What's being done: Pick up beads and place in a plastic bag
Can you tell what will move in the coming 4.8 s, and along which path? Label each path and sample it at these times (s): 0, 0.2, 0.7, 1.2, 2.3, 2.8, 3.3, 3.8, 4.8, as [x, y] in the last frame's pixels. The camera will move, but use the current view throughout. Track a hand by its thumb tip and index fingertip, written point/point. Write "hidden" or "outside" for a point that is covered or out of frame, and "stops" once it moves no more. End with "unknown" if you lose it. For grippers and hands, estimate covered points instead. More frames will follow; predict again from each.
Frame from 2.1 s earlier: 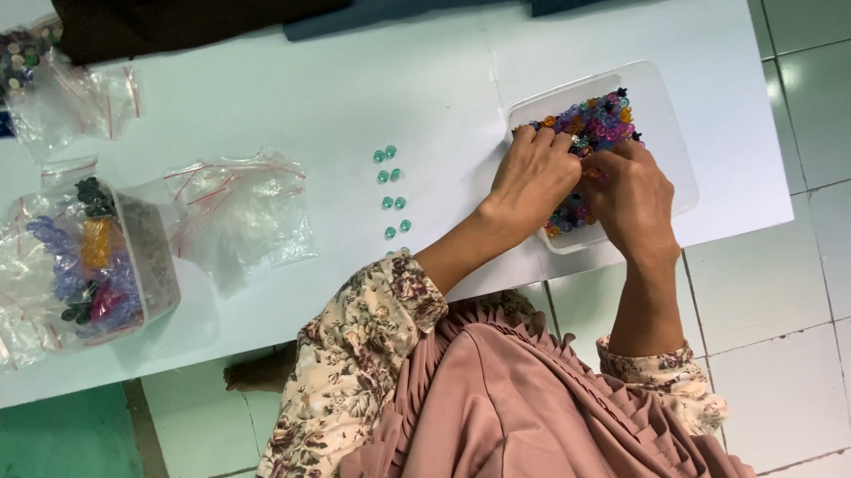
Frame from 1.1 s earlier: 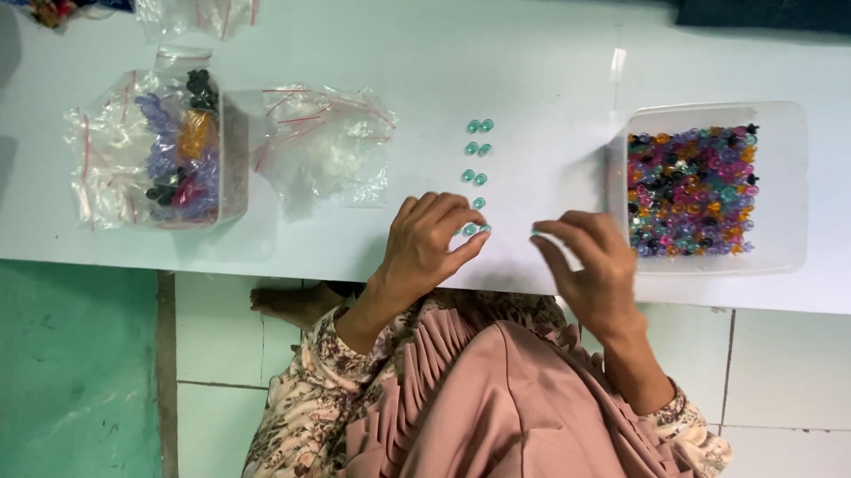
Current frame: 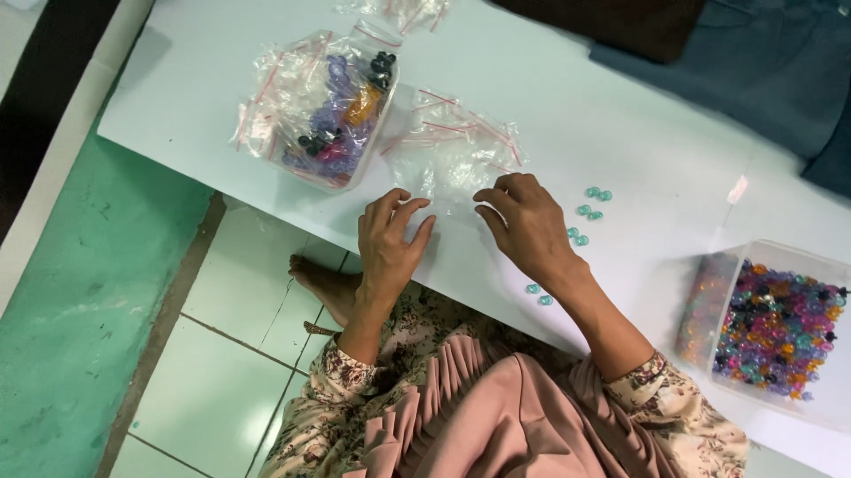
small clear zip bag: hidden hidden [432, 165] [433, 166] [525, 294] [514, 296] [544, 268] [583, 178] [588, 181]
pair of teal beads: [598, 194] [598, 194] [598, 194] [598, 194] [598, 194] [598, 194] [598, 194] [597, 187] [619, 198]
left hand: [431, 216]/[424, 203] [428, 214]/[415, 195] [428, 215]/[419, 203] [428, 218]/[416, 206] [522, 288]/[521, 289] [519, 286]/[511, 287] [544, 300]/[567, 245] [586, 213]/[608, 165] [594, 208]/[610, 170]
right hand: [481, 204]/[481, 198] [446, 182]/[455, 177] [436, 170]/[443, 159] [440, 144]/[444, 144] [536, 299]/[544, 288] [511, 308]/[513, 308] [544, 287]/[542, 288] [610, 197]/[613, 181] [620, 195]/[631, 177]

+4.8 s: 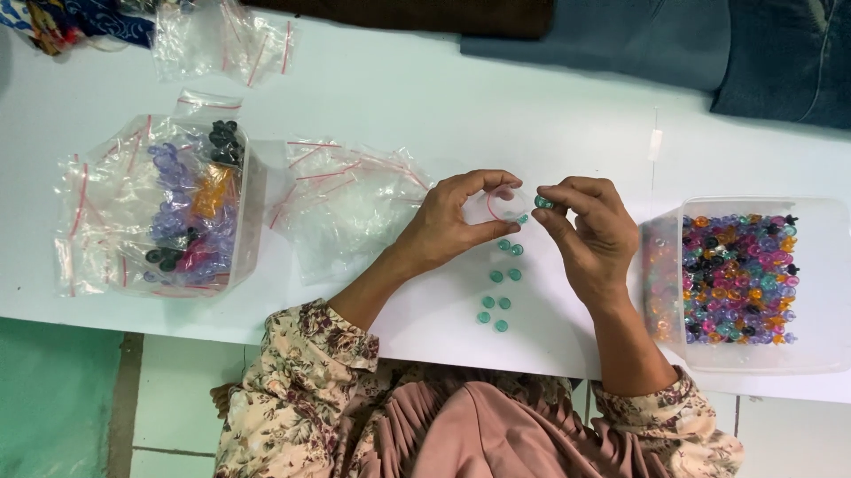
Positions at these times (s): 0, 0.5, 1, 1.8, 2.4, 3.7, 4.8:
small clear zip bag: [500, 203] [502, 204] [489, 184] [498, 201] [486, 181] [503, 204] [487, 187]
pair of teal beads: [516, 218] [516, 218] [514, 216] [538, 204] hidden hidden hidden
pair of teal beads: [511, 247] [511, 247] [511, 247] [511, 247] [511, 247] [539, 211] hidden
left hand: [517, 232]/[519, 185] [517, 231]/[518, 182] [508, 213]/[504, 162] [517, 229]/[517, 178] [504, 211]/[501, 157] [521, 231]/[522, 180] [509, 210]/[507, 163]
right hand: [539, 210]/[543, 189] [542, 207]/[542, 189] [522, 225]/[515, 208] [537, 208]/[536, 186] [532, 210]/[531, 195] [532, 213]/[533, 192] [506, 276]/[490, 267]

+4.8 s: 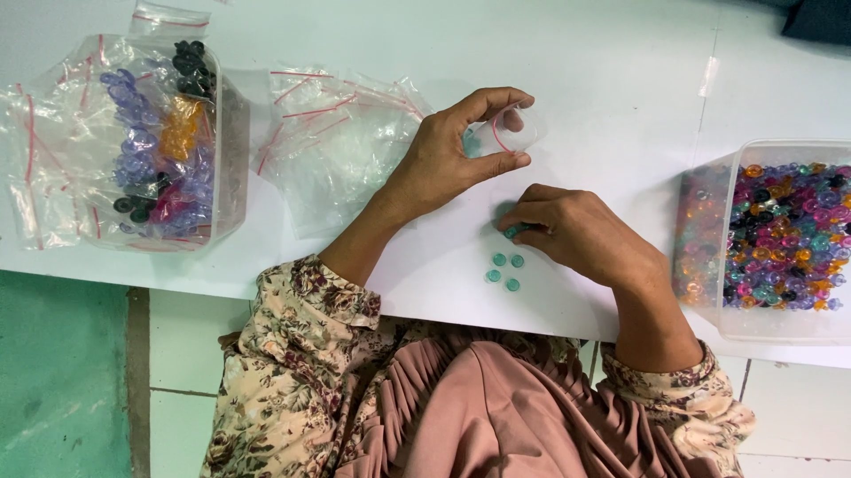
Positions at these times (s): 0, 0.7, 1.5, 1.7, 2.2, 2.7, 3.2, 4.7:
small clear zip bag: [503, 133] [527, 165] [490, 116] [489, 119] [509, 142] [524, 169] [512, 142] [527, 177]
pair of teal beads: [512, 230] [564, 167] hidden hidden hidden hidden hidden hidden
pair of teal beads: [508, 260] [508, 260] [506, 257] [506, 258] [534, 222] [551, 176] hidden hidden
teal bead: [493, 276] [493, 276] [493, 276] [493, 276] [493, 276] [493, 276] [493, 276] [553, 188]
teal bead: [512, 284] [512, 284] [512, 284] [512, 284] [512, 284] [512, 284] [512, 284] [557, 192]
left hand: [527, 162]/[528, 103] [550, 195]/[558, 139] [519, 142]/[515, 87] [518, 144]/[516, 89] [534, 171]/[538, 112] [547, 199]/[557, 141] [537, 173]/[541, 113] [551, 210]/[565, 144]
right hand: [519, 237]/[501, 226] [559, 177]/[567, 152] [510, 271]/[488, 251] [508, 266]/[490, 253] [533, 233]/[521, 212] [559, 186]/[562, 162] [541, 217]/[542, 202] [555, 197]/[557, 180]

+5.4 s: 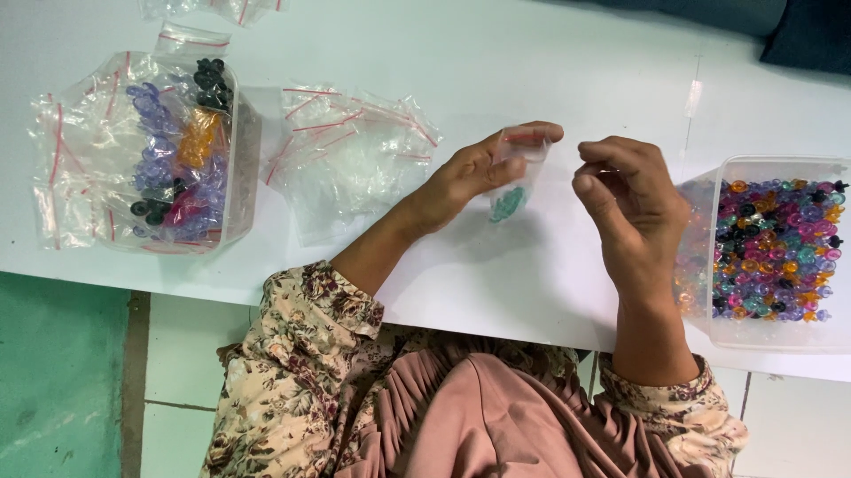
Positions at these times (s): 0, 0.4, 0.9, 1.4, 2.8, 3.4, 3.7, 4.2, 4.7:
small clear zip bag: [516, 175] [510, 174] [568, 137] [567, 147] [555, 155] [570, 141] [567, 140] [573, 148] [558, 154]
left hand: [524, 162]/[556, 130] [517, 154]/[563, 128] [537, 193]/[538, 176] [543, 190]/[541, 168] [536, 174]/[528, 166] [537, 170]/[535, 163] [536, 166]/[534, 169] [541, 177]/[541, 169] [541, 180]/[532, 183]
right hand: [582, 172]/[590, 145] [509, 202]/[516, 187] [555, 163]/[562, 169] [566, 160]/[560, 172] [564, 164]/[559, 173] [559, 164]/[563, 176] [561, 162]/[562, 173] [565, 157]/[564, 171] [571, 157]/[567, 156]

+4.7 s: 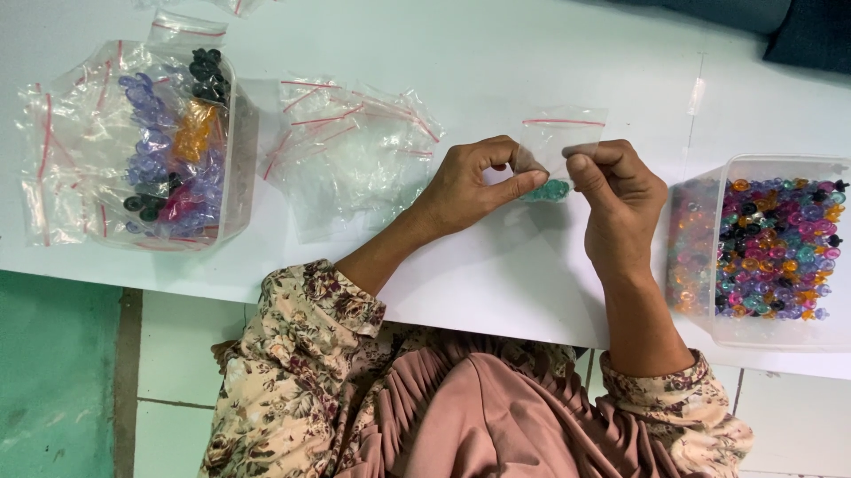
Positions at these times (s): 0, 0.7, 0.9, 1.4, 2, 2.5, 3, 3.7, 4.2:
small clear zip bag: [560, 151] [576, 167] [578, 169] [544, 153] [557, 165] [548, 168] [542, 176] [510, 163] [422, 169]
left hand: [543, 178]/[533, 180] [549, 187]/[548, 193] [551, 192]/[553, 188] [529, 150]/[531, 157] [543, 169]/[544, 170] [539, 166]/[533, 167] [541, 170]/[541, 163] [505, 145]/[506, 136] [360, 169]/[356, 163]
right hand: [573, 154]/[569, 154] [598, 150]/[593, 156] [598, 150]/[594, 157] [551, 160]/[555, 153] [558, 155]/[556, 155] [561, 160]/[555, 168] [557, 164]/[554, 161] [504, 194]/[506, 186] [436, 201]/[429, 194]

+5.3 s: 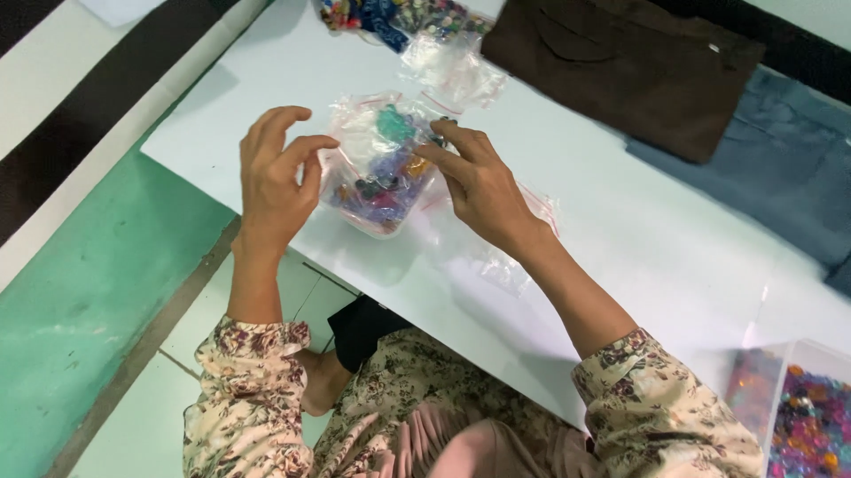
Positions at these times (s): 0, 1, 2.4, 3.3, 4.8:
pink bead: hidden hidden hidden [654, 303] [606, 286]
pink bead: hidden hidden hidden [685, 341] [624, 293]
left hand: [309, 150]/[332, 147] [789, 390]/[793, 398] [783, 390]/[791, 393] [656, 305]/[663, 296] [745, 403]/[745, 411]
right hand: [446, 164]/[419, 154] [845, 456]/[837, 437] [783, 432]/[781, 424] [704, 348]/[712, 334] [787, 442]/[785, 425]

